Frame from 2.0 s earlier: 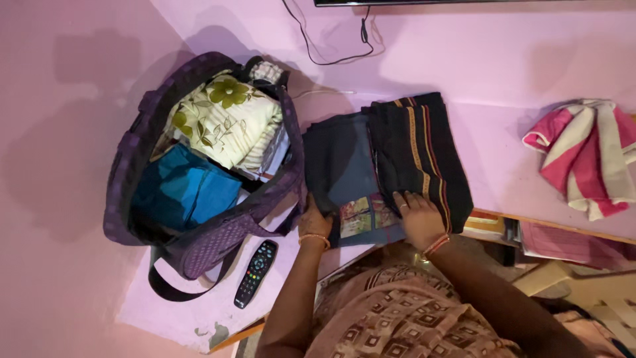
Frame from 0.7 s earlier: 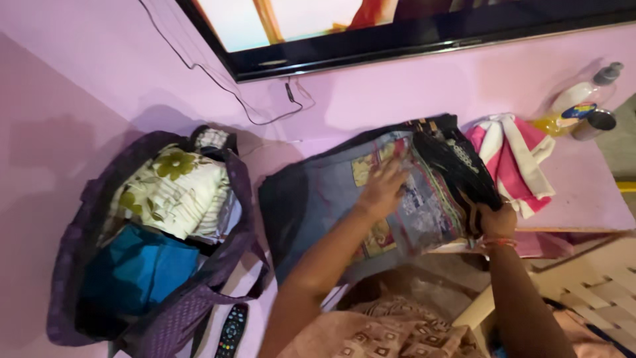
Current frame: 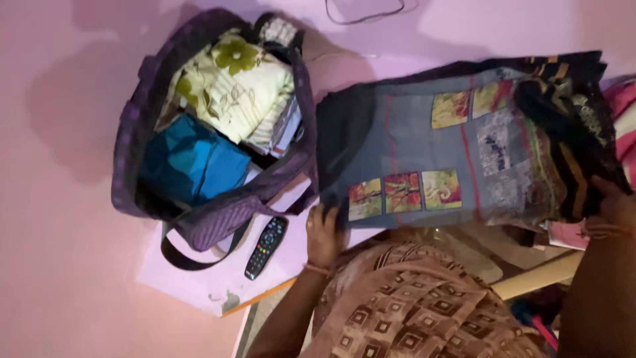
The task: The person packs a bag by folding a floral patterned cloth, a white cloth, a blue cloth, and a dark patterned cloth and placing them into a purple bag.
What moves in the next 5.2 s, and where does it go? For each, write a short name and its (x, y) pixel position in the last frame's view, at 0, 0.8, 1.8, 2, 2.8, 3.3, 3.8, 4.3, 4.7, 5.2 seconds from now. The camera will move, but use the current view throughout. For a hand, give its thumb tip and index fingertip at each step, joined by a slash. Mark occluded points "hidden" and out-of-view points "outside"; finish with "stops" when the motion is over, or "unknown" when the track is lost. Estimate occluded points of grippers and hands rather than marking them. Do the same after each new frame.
dark blue-grey patterned cloth with gold-striped black border: (462, 149) (457, 151) (457, 143) (462, 139) (463, 145) (457, 143) (456, 141) (464, 139) (475, 146) (489, 211)
left hand: (342, 227)/(337, 211) (321, 213)/(329, 207) (328, 220)/(330, 215) (335, 228)/(336, 218) (353, 217)/(349, 213) (356, 213)/(356, 188) (331, 184)/(330, 182) (332, 190)/(327, 178) (315, 199)/(314, 184) (270, 193)/(280, 169)
right hand: (583, 173)/(585, 176) (580, 162)/(572, 166) (588, 167)/(581, 162) (599, 164)/(592, 157) outside (635, 128)/(631, 114) outside/(634, 120) outside/(632, 128) outside outside

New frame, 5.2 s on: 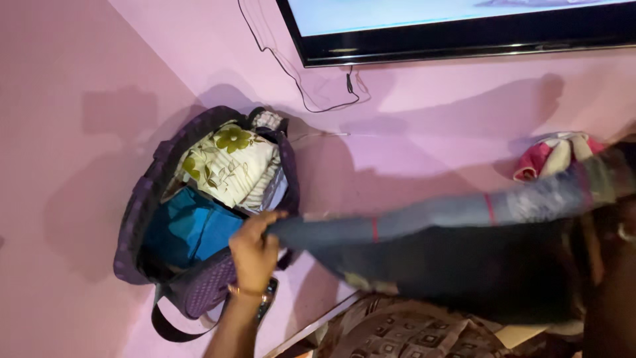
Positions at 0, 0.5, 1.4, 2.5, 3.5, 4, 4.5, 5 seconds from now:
dark blue-grey patterned cloth with gold-striped black border: (457, 244) (434, 174) (439, 200) (418, 174) (404, 198) (392, 207) (391, 202) (391, 201)
left hand: (268, 234)/(277, 212) (297, 253)/(305, 234) (318, 271)/(321, 254) (237, 182)/(240, 171) (335, 286)/(335, 263) (342, 284)/(332, 263) (348, 264)/(331, 242) (367, 215)/(355, 195)
right hand: (606, 174)/(599, 169) (562, 200)/(568, 196) (567, 205)/(572, 198) unknown

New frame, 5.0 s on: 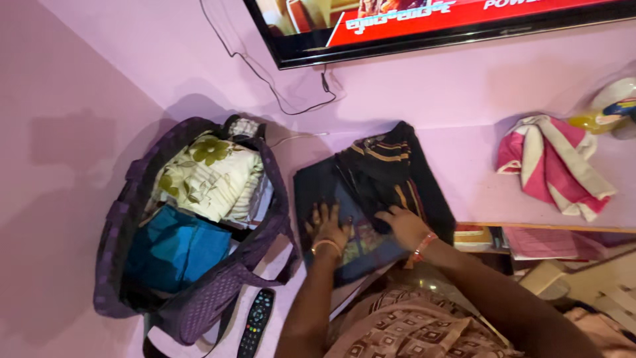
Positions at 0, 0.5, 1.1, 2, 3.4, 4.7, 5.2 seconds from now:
dark blue-grey patterned cloth with gold-striped black border: (373, 204) (396, 192) (408, 188) (404, 195) (385, 195) (371, 210) (368, 202)
left hand: (350, 221)/(337, 201) (340, 208)/(329, 185) (331, 208)/(315, 189) (304, 250)/(303, 230) (461, 210)/(459, 181) (400, 211)/(380, 181) (376, 201)/(366, 182)
right hand: (395, 236)/(377, 214) (489, 184)/(499, 174) (508, 201)/(534, 192) (498, 215)/(522, 201) (459, 128)/(461, 117) (499, 222)/(506, 207) (464, 240)/(468, 222)

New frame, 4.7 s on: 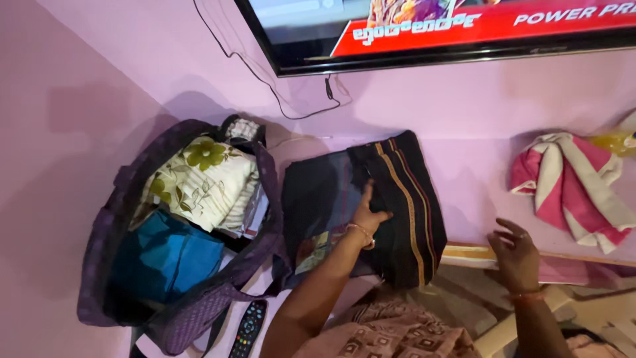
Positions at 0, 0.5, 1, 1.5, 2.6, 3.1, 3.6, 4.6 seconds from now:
dark blue-grey patterned cloth with gold-striped black border: (363, 211) (361, 203) (362, 200) (359, 204) (359, 203) (367, 202) (379, 199) (374, 195)
left hand: (391, 214)/(374, 183) (368, 203)/(360, 183) (382, 189)/(359, 160) (365, 198)/(342, 176) (341, 225)/(337, 206) (384, 239)/(386, 217) (425, 257)/(427, 212) (409, 252)/(413, 233)
right hand: (488, 232)/(497, 217) (453, 247)/(458, 229) (411, 253)/(421, 229) (414, 256)/(420, 237) (415, 239)/(423, 221) (424, 233)/(417, 220) (422, 226)/(423, 215) (427, 152)/(422, 155)

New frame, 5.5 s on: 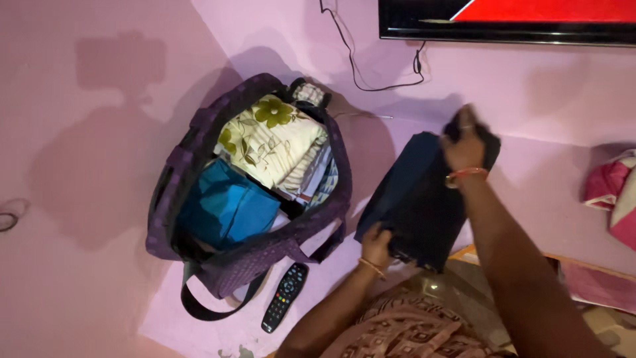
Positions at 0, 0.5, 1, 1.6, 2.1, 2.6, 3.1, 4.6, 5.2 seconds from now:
dark blue-grey patterned cloth with gold-striped black border: (427, 197) (431, 193) (420, 190) (407, 248) (429, 285) (422, 218) (439, 190) (435, 197) (438, 202)
left hand: (392, 233)/(397, 224) (381, 230)/(371, 221) (384, 223)/(377, 212) (396, 268)/(396, 251) (400, 307)/(401, 290) (365, 201)/(367, 181) (389, 230)/(392, 227) (445, 202)/(440, 174) (429, 202)/(441, 176)
right hand: (444, 141)/(464, 109) (400, 149)/(414, 126) (399, 216)/(383, 195) (416, 263)/(393, 240) (438, 300)/(425, 278) (474, 223)/(482, 201) (497, 218)/(492, 211) (485, 214)/(516, 206) (489, 207)/(485, 203)

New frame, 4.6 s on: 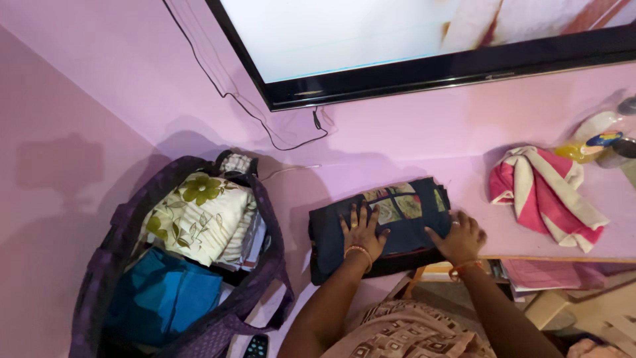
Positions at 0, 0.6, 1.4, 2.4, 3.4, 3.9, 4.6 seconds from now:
dark blue-grey patterned cloth with gold-striped black border: (381, 227) (385, 231) (366, 244) (354, 242) (348, 240) (353, 245) (344, 241)
left hand: (388, 231)/(376, 205) (378, 233)/(380, 206) (390, 258)/(385, 235) (365, 242)/(368, 218) (344, 264)/(334, 233) (343, 263)/(336, 235) (337, 269)/(329, 242)
right hand: (429, 229)/(453, 215) (429, 223)/(426, 220) (345, 253)/(362, 212) (337, 284)/(331, 261) (341, 260)/(340, 227) (378, 235)/(383, 224) (357, 246)/(357, 235)

